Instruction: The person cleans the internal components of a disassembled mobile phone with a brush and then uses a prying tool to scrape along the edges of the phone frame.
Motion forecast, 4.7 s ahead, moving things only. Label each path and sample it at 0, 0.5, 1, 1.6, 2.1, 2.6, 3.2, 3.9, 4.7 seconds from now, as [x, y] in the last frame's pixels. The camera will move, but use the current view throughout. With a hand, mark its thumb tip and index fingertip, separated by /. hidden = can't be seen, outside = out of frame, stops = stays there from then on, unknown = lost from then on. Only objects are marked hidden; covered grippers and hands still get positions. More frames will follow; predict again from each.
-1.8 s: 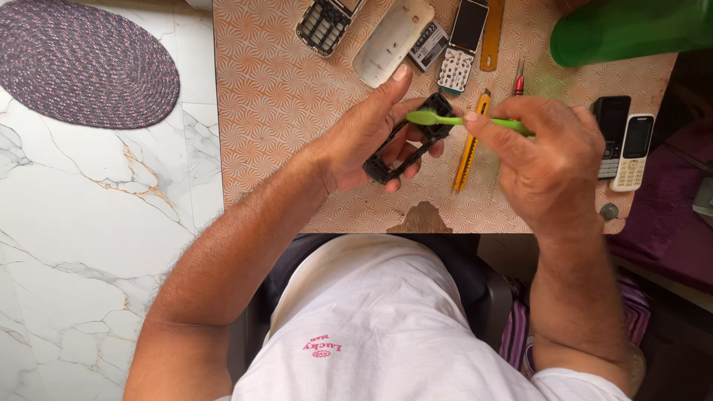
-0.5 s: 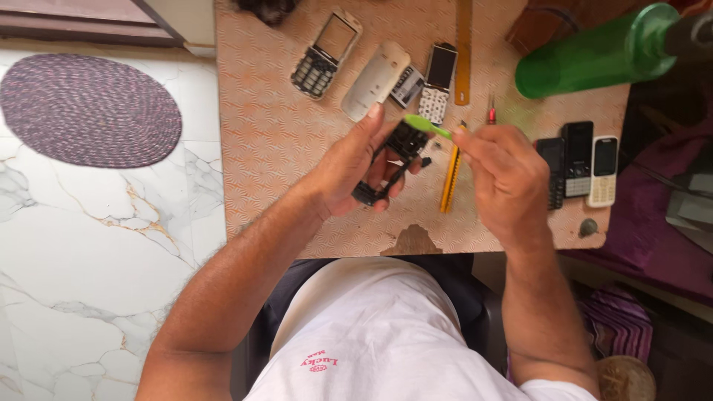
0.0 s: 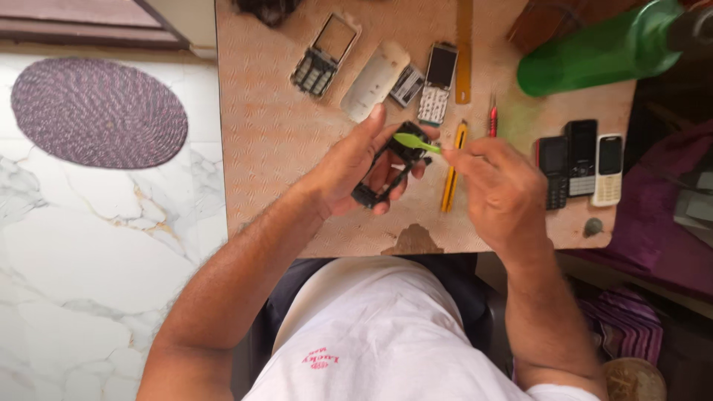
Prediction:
green toothbrush: [450, 154] [454, 146] [459, 166] [444, 171] [428, 193] [416, 197] [384, 212] [417, 192] [441, 147]
black plastic phone frame: [390, 165] [389, 163] [387, 163] [388, 159] [390, 161] [386, 159] [379, 143] [383, 148] [388, 161]
left hand: [373, 104]/[435, 135] [369, 105]/[431, 130] [364, 103]/[429, 130] [371, 104]/[430, 126] [378, 110]/[423, 128] [379, 117]/[411, 151] [347, 101]/[417, 118] [350, 99]/[422, 128] [353, 98]/[427, 132]
right hand: [464, 165]/[449, 149] [466, 158]/[455, 143] [475, 178]/[459, 162] [466, 181]/[446, 170] [432, 191]/[422, 193] [430, 205]/[410, 201] [388, 229]/[384, 209] [430, 204]/[418, 187] [459, 157]/[441, 142]

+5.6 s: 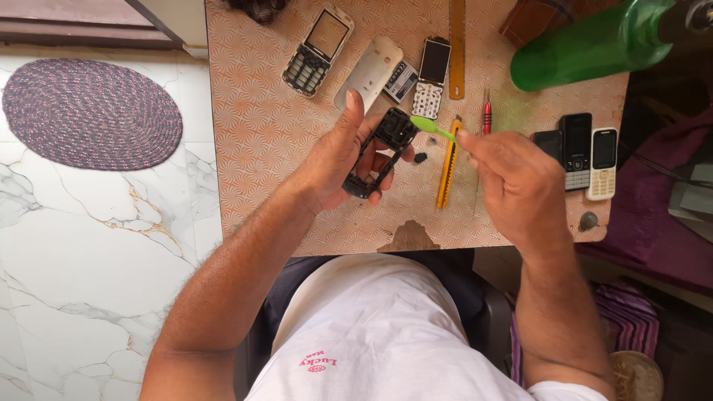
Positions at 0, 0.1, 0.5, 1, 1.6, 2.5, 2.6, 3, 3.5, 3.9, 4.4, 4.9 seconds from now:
green toothbrush: [459, 139] [460, 140] [464, 156] [447, 159] [406, 197] [431, 140] [445, 132] [448, 137] [465, 137] [441, 107] [477, 108] [445, 149]
black plastic phone frame: [380, 153] [382, 154] [379, 155] [379, 156] [371, 150] [383, 153] [382, 153] [383, 154] [381, 150] [397, 149] [396, 143] [390, 153]
left hand: [344, 93]/[414, 123] [347, 94]/[416, 127] [347, 96]/[416, 126] [349, 103]/[413, 129] [370, 107]/[410, 136] [356, 97]/[415, 140] [355, 99]/[418, 134] [359, 100]/[417, 137] [360, 95]/[404, 139] [426, 173]/[413, 118] [399, 139]/[414, 116] [379, 133]/[414, 128]
right hand: [477, 152]/[462, 133] [475, 155]/[465, 136] [480, 167]/[469, 151] [464, 174]/[445, 165] [413, 204]/[397, 194] [453, 152]/[429, 135] [460, 139]/[445, 124] [463, 145]/[450, 128] [474, 154]/[469, 137] [417, 136]/[416, 117] [478, 129]/[470, 113] [448, 159]/[451, 136]

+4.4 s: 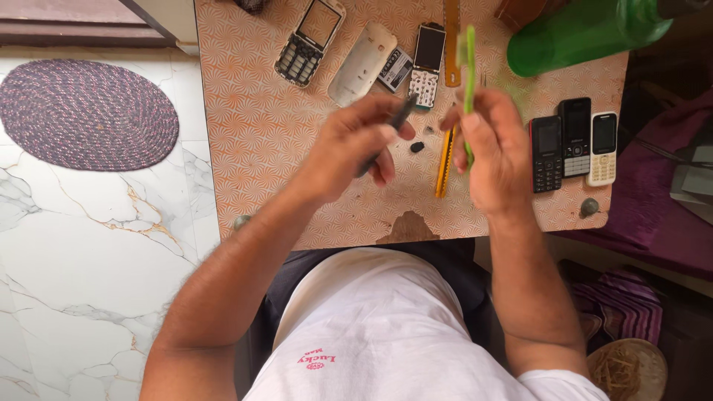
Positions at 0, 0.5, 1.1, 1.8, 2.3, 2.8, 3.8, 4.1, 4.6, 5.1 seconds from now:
green toothbrush: [469, 98] [439, 141] [468, 144] [481, 119] [438, 83] [427, 74] [416, 159] [404, 136] [316, 150] [415, 63]
black plastic phone frame: [388, 134] [381, 144] [374, 117] [334, 150] [339, 143] [339, 137] [329, 134] [329, 134] [329, 134] [424, 51]
phone circuit board with screen: [427, 67] [427, 67] [427, 67] [427, 67] [427, 67] [423, 72] [381, 141] [301, 127] [192, 131] [313, 142]
left hand: [392, 131]/[407, 108] [371, 125]/[407, 121] [383, 132]/[388, 99] [335, 167]/[328, 122] [351, 171]/[335, 122] [344, 156]/[330, 122] [385, 152]/[381, 127] [298, 130]/[299, 99] [182, 130]/[185, 118] [314, 133]/[316, 101]
right hand: [471, 119]/[462, 103] [442, 151]/[444, 127] [470, 154]/[475, 136] [463, 129]/[479, 107] [415, 99]/[439, 72] [414, 96]/[440, 62] [376, 170]/[405, 129] [381, 151]/[389, 121] [327, 136]/[303, 122] [435, 59]/[400, 19]

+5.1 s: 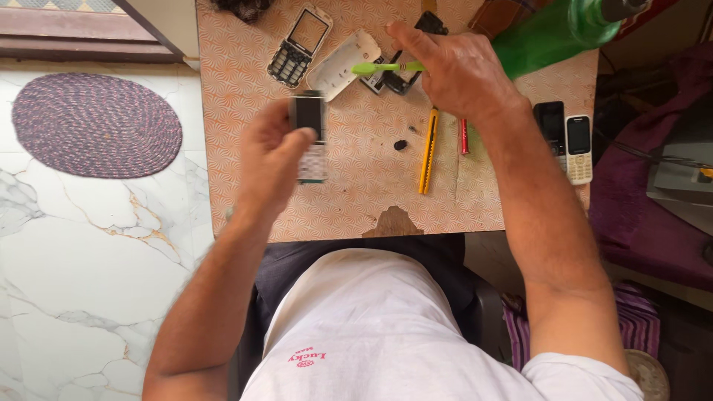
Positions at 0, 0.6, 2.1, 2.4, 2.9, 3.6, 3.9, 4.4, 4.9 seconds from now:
green toothbrush: [407, 67] [433, 137] [441, 156] [426, 173] [412, 163] [429, 159] [410, 170] [396, 201] [460, 158]
phone circuit board with screen: [309, 137] [365, 145] [352, 152] [352, 154] [354, 153] [358, 155] [355, 151] [352, 142] [354, 143]
left hand: [310, 130]/[312, 100] [361, 144]/[371, 116] [368, 152]/[377, 128] [366, 156]/[378, 126] [367, 152]/[377, 122] [366, 153]/[375, 122] [351, 143]/[370, 121] [344, 138]/[360, 112] [350, 143]/[360, 115]
right hand: [426, 63]/[392, 25] [431, 152]/[432, 117] [437, 166]/[435, 143] [419, 176]/[421, 149] [411, 167]/[406, 140] [422, 165]/[416, 140] [412, 176]/[405, 152] [403, 199]/[393, 180] [451, 169]/[463, 145]

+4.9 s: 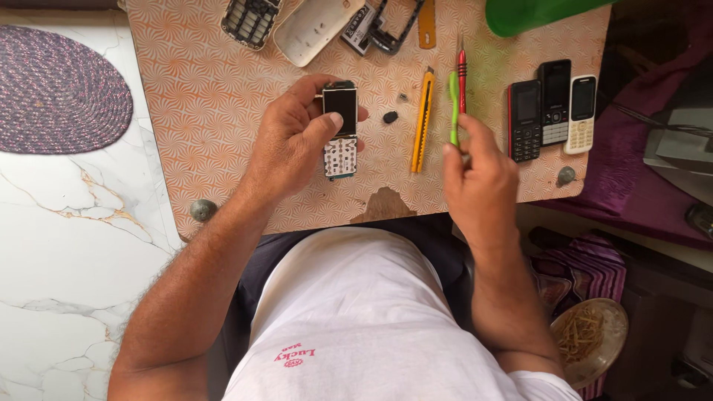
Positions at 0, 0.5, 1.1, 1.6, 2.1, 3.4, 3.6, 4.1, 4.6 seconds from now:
green toothbrush: [455, 125] [458, 106] stops
phone circuit board with screen: [340, 130] [322, 112] [345, 139] [341, 144] [344, 139] stops
yellow utility knife: [422, 120] [427, 120] [438, 110] [426, 117] [383, 104] stops
left hand: [333, 122]/[343, 86] [311, 104]/[317, 63] [349, 122]/[358, 90] [342, 120]/[355, 99] [344, 115]/[349, 101] [341, 118]/[346, 101] [342, 117]/[346, 100] [340, 115]/[344, 101] [331, 107]/[345, 102]
right hand: [449, 145]/[462, 118] [416, 134]/[434, 108] [439, 122]/[445, 104] [453, 143]/[427, 114] [401, 138]/[395, 103] [377, 125]/[386, 114] [378, 125]/[386, 115] stops

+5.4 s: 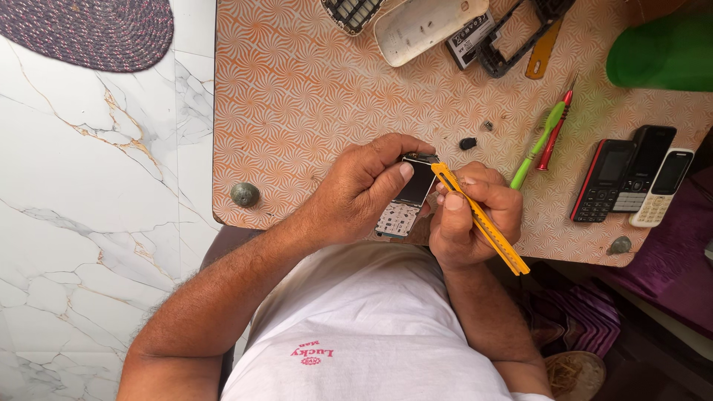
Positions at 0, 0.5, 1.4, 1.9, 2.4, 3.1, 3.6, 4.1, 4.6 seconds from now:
phone circuit board with screen: [407, 197] [407, 197] [404, 197] [412, 191] [427, 190] [423, 197] [422, 199] [419, 179] [426, 210]
yellow utility knife: [479, 218] [481, 219] [484, 223] [488, 223] [485, 227] [476, 251] [454, 264] [467, 247] [494, 275]
left hand: [408, 166]/[431, 153] [408, 167]/[429, 154] [406, 164]/[426, 156] [408, 172]/[430, 163] [418, 199]/[438, 175] [423, 196]/[416, 164] [428, 231]/[430, 170] [428, 194]/[445, 154] [438, 205]/[453, 172]
right hand: [457, 193]/[472, 187] [460, 196]/[474, 188] [466, 202]/[480, 193] [471, 221]/[491, 197] [434, 202]/[485, 202] [428, 211]/[480, 225] [407, 226]/[448, 245] [444, 244]/[466, 222] [475, 261]/[494, 241]

